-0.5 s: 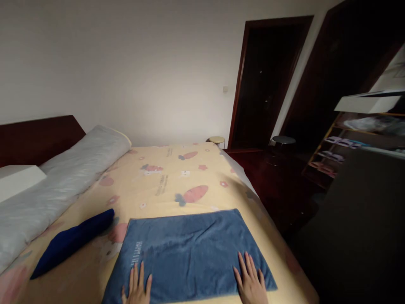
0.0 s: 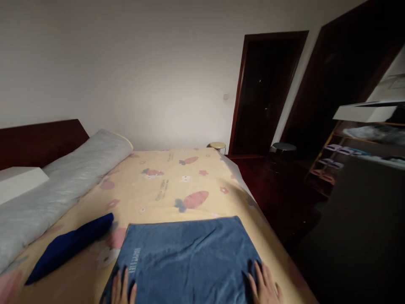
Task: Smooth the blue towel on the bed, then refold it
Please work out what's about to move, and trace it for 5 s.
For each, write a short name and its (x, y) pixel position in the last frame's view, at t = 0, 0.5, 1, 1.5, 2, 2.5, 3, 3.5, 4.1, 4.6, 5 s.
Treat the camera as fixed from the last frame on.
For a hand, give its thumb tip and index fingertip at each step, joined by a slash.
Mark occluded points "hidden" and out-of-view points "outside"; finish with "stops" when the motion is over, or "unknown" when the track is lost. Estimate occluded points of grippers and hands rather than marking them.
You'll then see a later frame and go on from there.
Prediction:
right hand: (248, 280)/(249, 264) (231, 264)/(233, 248) (226, 229)/(231, 220) (206, 231)/(208, 221) (195, 241)/(196, 230) (200, 254)/(200, 240) (210, 268)/(214, 255) (244, 278)/(245, 259) (209, 296)/(209, 276) (249, 289)/(253, 272) (217, 285)/(222, 268)

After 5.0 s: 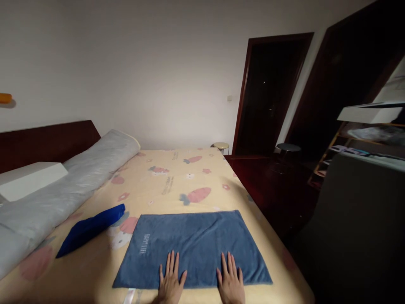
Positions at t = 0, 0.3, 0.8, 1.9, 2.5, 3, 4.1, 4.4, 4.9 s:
left hand: (184, 272)/(178, 255) (183, 276)/(178, 257) (148, 275)/(146, 258) unknown
right hand: (218, 271)/(223, 257) (221, 273)/(226, 258) (248, 270)/(253, 257) (219, 244)/(220, 232) (205, 225)/(206, 216) (226, 224)/(229, 215) (228, 229)/(232, 221) (224, 244)/(227, 230) (253, 278)/(255, 261)

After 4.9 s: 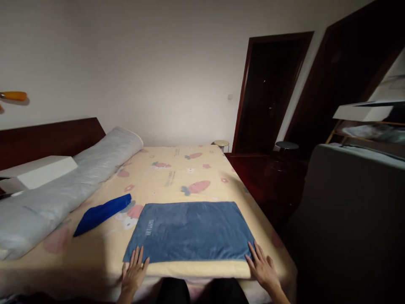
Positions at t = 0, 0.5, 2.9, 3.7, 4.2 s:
gray-blue towel with lettering: (192, 229) (192, 229) (188, 218) (190, 193) (190, 188)
left hand: (149, 254)/(144, 242) (147, 247)/(140, 237) (177, 176)/(176, 180) (144, 162)/(142, 156) (144, 162)/(141, 161)
right hand: (244, 251)/(247, 239) (248, 249)/(253, 239) (210, 217)/(209, 217) (225, 158)/(227, 153) (226, 161)/(232, 161)

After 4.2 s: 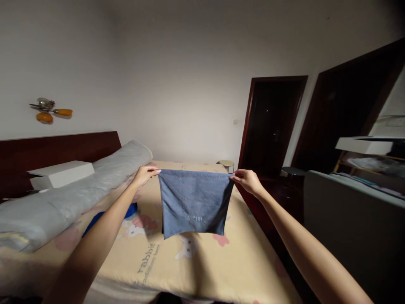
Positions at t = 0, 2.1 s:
gray-blue towel with lettering: (195, 200) (198, 249)
right hand: (227, 178)/(232, 178) (220, 264)/(220, 264)

